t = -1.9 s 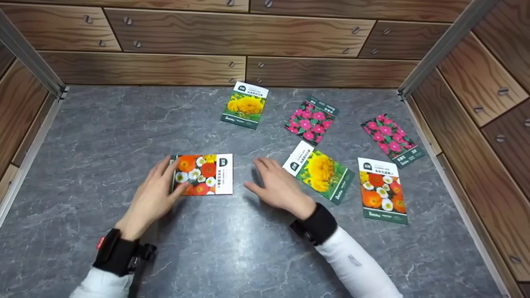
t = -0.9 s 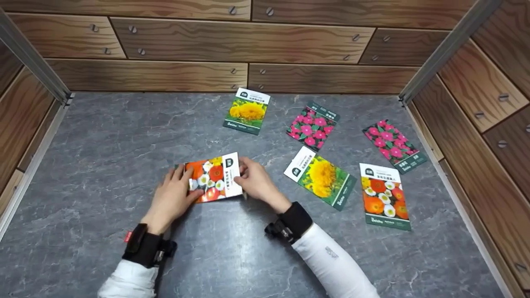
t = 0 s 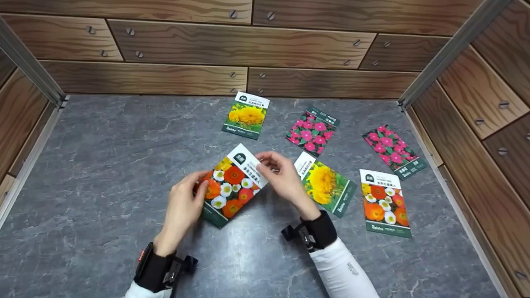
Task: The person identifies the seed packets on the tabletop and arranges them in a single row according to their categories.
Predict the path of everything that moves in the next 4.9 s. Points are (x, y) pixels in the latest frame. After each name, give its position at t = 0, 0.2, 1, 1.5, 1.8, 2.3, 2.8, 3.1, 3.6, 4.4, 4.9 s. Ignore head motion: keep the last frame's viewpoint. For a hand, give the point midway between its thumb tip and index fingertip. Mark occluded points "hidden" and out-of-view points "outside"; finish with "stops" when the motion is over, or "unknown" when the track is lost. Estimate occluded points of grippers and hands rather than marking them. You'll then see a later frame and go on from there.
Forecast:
orange and white poppy seed packet: (229, 185) (226, 173) (222, 165) (215, 169) (203, 172) (196, 179) (196, 181) (195, 182) (188, 182) (183, 182) (183, 182)
left hand: (218, 179) (212, 176) (210, 174) (207, 180) (197, 185) (192, 193) (198, 200) (203, 203) (196, 203) (190, 198) (213, 192)
right hand: (265, 165) (268, 159) (252, 173) (244, 178) (229, 183) (221, 192) (219, 202) (219, 201) (212, 203) (207, 199) (239, 197)

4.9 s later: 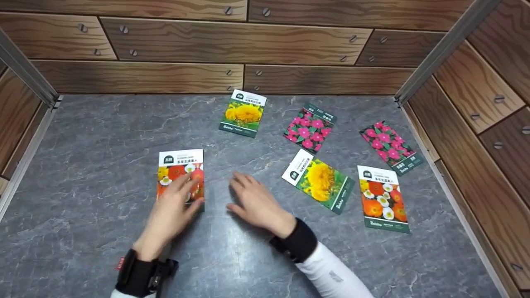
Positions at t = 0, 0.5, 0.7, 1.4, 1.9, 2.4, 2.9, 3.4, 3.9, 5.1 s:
orange and white poppy seed packet: (383, 198) (383, 198) (383, 198) (383, 198) (380, 197) (382, 195) (366, 181) (322, 173) (282, 166) (244, 166)
left hand: (211, 191) (231, 196) (243, 197) (279, 200) (298, 197) (317, 195) (321, 182) (309, 176) (273, 171) (236, 174)
right hand: (237, 196) (274, 195) (297, 194) (378, 196) (389, 196) (403, 186) (386, 173) (342, 166) (306, 160) (270, 168)

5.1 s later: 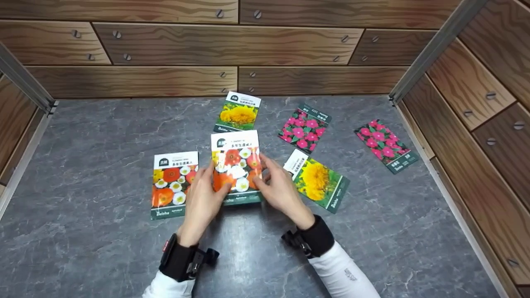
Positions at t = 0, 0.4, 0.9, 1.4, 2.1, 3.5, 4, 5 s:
orange and white poppy seed packet: (237, 167) (229, 172) (225, 177) (223, 179) (219, 182) stops
left hand: (231, 175) (226, 181) (226, 188) (233, 195) (226, 197) (222, 195) (226, 185) (230, 143)
right hand: (264, 169) (254, 174) (250, 181) (246, 188) (240, 196) (236, 193) (249, 188) (255, 141)

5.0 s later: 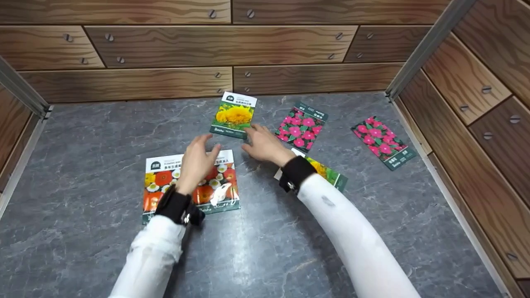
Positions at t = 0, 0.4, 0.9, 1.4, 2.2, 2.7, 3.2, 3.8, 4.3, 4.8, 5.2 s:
yellow sunflower seed packet: (234, 115) (234, 115) (230, 120) (229, 123) (231, 123) (240, 143) (248, 154) (253, 161) (260, 163) (263, 164) (260, 169)
left hand: (226, 144) (226, 137) (227, 140) (227, 142) (219, 140) (228, 158) (237, 168) (247, 177) (252, 180) (257, 182) (264, 193)
right hand: (252, 141) (249, 135) (245, 145) (253, 129) (259, 138) (270, 154) (277, 161) (280, 168) (287, 169) (290, 168) (287, 172)

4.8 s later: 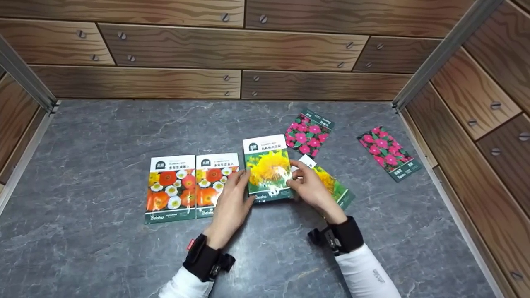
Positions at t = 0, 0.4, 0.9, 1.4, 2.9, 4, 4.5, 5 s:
yellow sunflower seed packet: (268, 169) (265, 174) (263, 179) stops
left hand: (261, 187) (267, 199) (265, 203) (264, 204) (265, 204) (316, 205) stops
right hand: (295, 174) (291, 178) (288, 185) (285, 188) (286, 188) (336, 185) (339, 185) (345, 186)

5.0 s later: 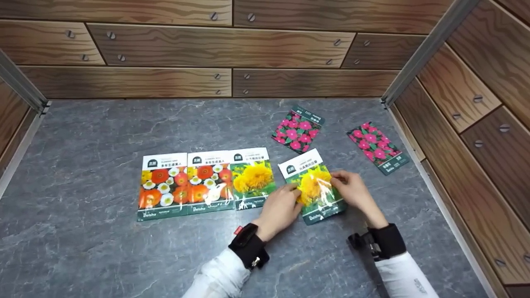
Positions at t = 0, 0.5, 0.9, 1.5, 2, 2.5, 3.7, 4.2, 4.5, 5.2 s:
yellow sunflower seed packet: (311, 185) (304, 168) (290, 165) (282, 165) (289, 163) (300, 163) (295, 172) stops
left hand: (308, 202) (282, 170) (272, 170) (272, 172) (279, 176) (295, 186) (298, 196) (297, 197) stops
right hand: (336, 180) (329, 171) (317, 167) (311, 172) (318, 171) (327, 171) (319, 177) (317, 181) stops

